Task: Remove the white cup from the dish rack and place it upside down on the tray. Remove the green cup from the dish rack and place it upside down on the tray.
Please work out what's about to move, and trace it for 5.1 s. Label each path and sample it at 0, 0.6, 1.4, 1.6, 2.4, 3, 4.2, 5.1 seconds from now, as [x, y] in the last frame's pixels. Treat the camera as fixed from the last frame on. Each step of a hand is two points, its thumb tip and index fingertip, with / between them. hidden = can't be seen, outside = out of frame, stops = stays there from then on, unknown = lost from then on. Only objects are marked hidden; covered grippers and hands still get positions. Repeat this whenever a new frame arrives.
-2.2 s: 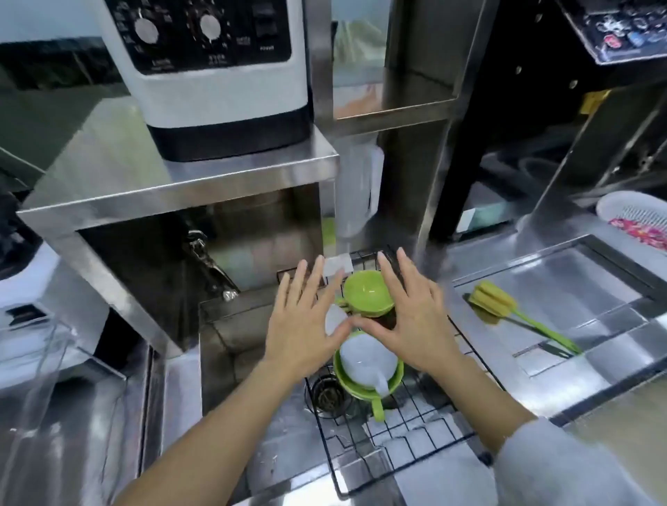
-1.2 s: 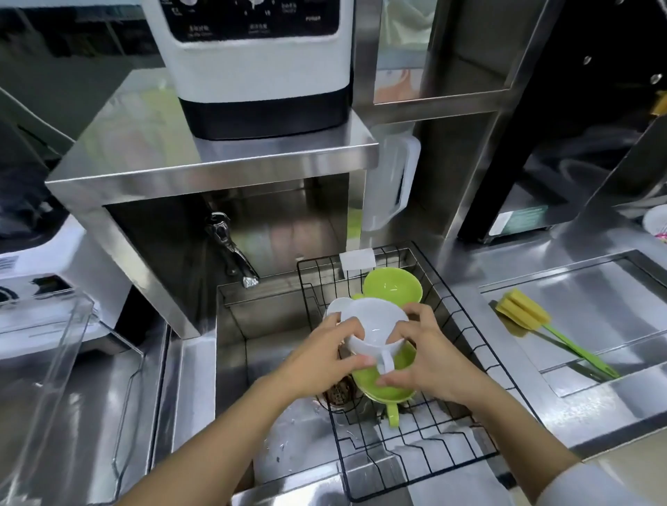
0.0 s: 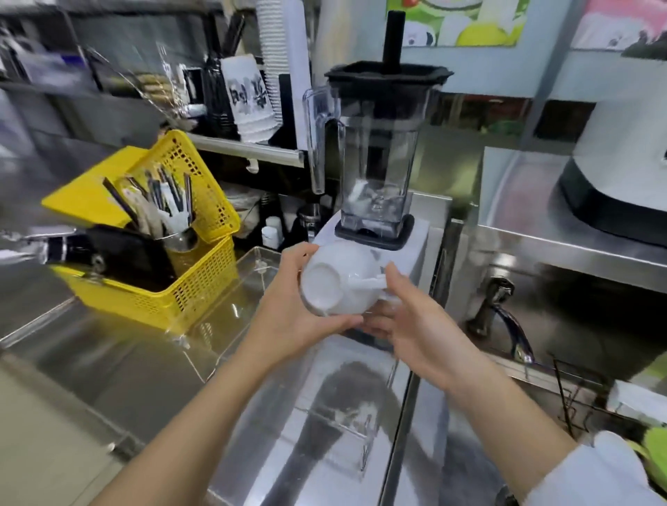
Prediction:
plain white cup: [340, 279] [273, 276] [263, 274] stops
large green cup: outside outside outside outside outside outside [333, 335] [326, 365]
left hand: [364, 321]/[326, 248] [268, 295]/[263, 250] [421, 296]/[413, 238] [553, 373]/[546, 307] outside/[617, 487] outside/[666, 418] [321, 285]/[311, 289] [491, 316]/[470, 299]
right hand: [382, 268]/[351, 272] [288, 284]/[301, 290] [402, 306]/[414, 261] [511, 359]/[522, 314] outside outside [315, 380]/[341, 289] [473, 357]/[478, 314]

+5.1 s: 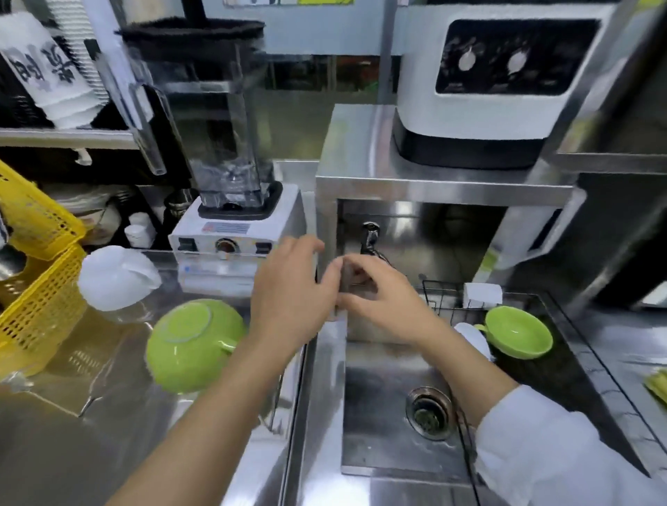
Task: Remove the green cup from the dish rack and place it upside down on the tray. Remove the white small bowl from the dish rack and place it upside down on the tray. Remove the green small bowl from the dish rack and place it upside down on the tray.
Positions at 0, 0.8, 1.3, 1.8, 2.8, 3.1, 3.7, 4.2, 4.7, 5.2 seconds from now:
small white bowl with gold handle: [471, 340] [468, 348] [479, 336] [450, 293] [210, 264] [214, 268] [213, 278] stops
small green bowl with loop handle: [517, 333] [517, 333] [517, 333] [517, 333] [517, 333] [517, 333] [517, 333] [517, 333] [512, 331] [496, 336]
left hand: [335, 256]/[320, 246] [454, 338]/[449, 320] [473, 307]/[469, 306] [457, 276]/[454, 266] [176, 232]/[190, 256] [187, 251]/[193, 266] [276, 247]/[254, 230] [485, 284]/[465, 272] [509, 321]/[491, 323] [484, 342]/[486, 319]
right hand: [330, 297]/[333, 258] [486, 350]/[485, 342] [490, 326]/[479, 337] [469, 271]/[443, 281] [188, 286]/[224, 239] [195, 294]/[230, 256] [262, 275]/[276, 242] [484, 298]/[497, 283] [526, 335]/[546, 342] [521, 350]/[521, 338]

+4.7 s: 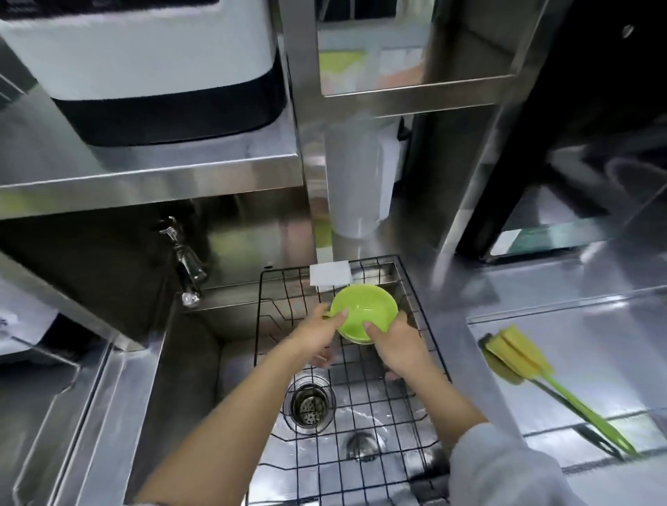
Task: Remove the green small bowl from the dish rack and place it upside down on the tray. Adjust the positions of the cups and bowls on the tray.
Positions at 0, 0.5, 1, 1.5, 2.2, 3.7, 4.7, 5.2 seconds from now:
small green bowl with loop handle: [364, 312] [349, 320] [305, 293] outside outside outside outside outside
left hand: [347, 308]/[339, 309] [327, 335]/[328, 308] [267, 267]/[265, 281] outside outside outside outside outside
right hand: [366, 321]/[397, 319] [365, 337]/[375, 318] [309, 268]/[308, 272] outside outside outside outside outside

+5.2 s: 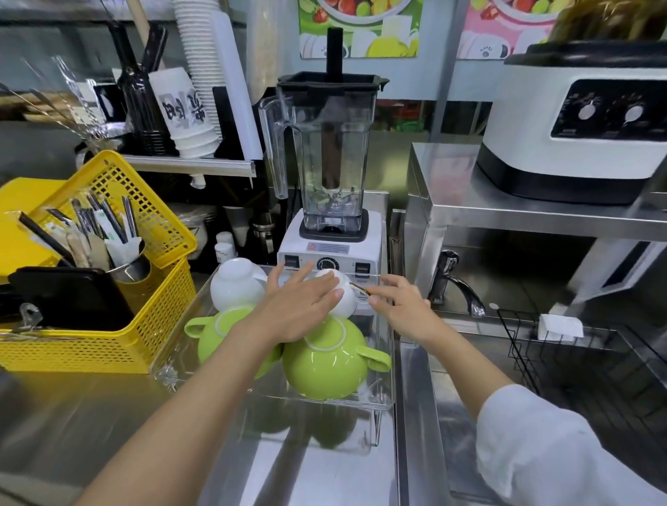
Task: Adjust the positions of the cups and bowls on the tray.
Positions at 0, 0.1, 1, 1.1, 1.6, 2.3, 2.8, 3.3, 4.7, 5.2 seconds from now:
small white bowl with gold handle: [337, 293] [337, 293] [302, 296] stops
small green bowl with loop handle: [231, 339] [231, 339] [231, 339] [231, 339] [231, 339] [235, 342] [128, 251] [192, 268] [195, 321] [210, 341]
left hand: [339, 289]/[342, 276] [337, 289]/[342, 277] [243, 271]/[246, 266] [243, 273]/[246, 264] [239, 279]/[236, 257] [248, 383]/[244, 295] [181, 271]/[112, 228] [155, 278]/[187, 253] [218, 307]/[192, 300] [238, 333]/[202, 311]
right hand: [370, 295]/[360, 287] [368, 299]/[361, 289] [293, 274]/[297, 284] [288, 275]/[303, 284] [257, 276]/[279, 277] [256, 375]/[263, 323] [215, 293]/[217, 229] [225, 319]/[224, 273] [231, 336]/[261, 328] [243, 356]/[275, 346]

